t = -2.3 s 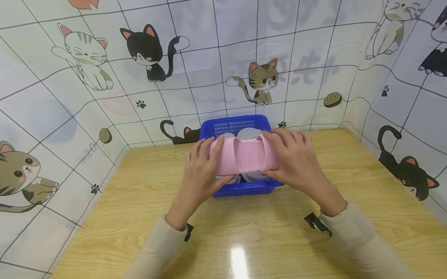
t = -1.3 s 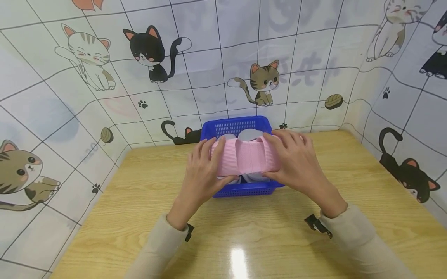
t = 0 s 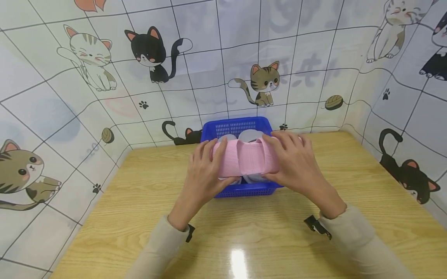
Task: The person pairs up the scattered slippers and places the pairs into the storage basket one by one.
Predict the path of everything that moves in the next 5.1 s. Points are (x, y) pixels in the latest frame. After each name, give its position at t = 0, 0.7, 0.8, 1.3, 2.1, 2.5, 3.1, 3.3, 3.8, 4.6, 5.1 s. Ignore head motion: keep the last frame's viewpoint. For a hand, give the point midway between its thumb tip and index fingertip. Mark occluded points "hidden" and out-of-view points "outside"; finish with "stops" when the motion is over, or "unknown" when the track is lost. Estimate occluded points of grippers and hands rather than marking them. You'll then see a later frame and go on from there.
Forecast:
left hand: (235, 161) (237, 162) (237, 162) (237, 162) (239, 162) (239, 162) (240, 162) (240, 162) (241, 163) stops
right hand: (266, 158) (264, 159) (264, 160) (263, 160) (261, 161) (261, 161) (259, 161) (259, 161) (258, 162) stops

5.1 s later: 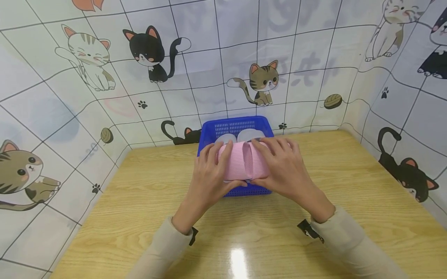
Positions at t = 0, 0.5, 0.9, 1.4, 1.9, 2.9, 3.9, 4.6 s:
pair of pink slippers: (246, 160) (245, 160) (246, 160) (246, 160) (250, 148) (245, 156) (223, 156) hidden
left hand: (242, 165) (242, 165) (241, 164) (240, 164) (222, 147) (207, 156) (204, 155) unknown
right hand: (256, 163) (256, 164) (256, 164) (257, 164) (267, 153) (260, 154) (223, 147) unknown

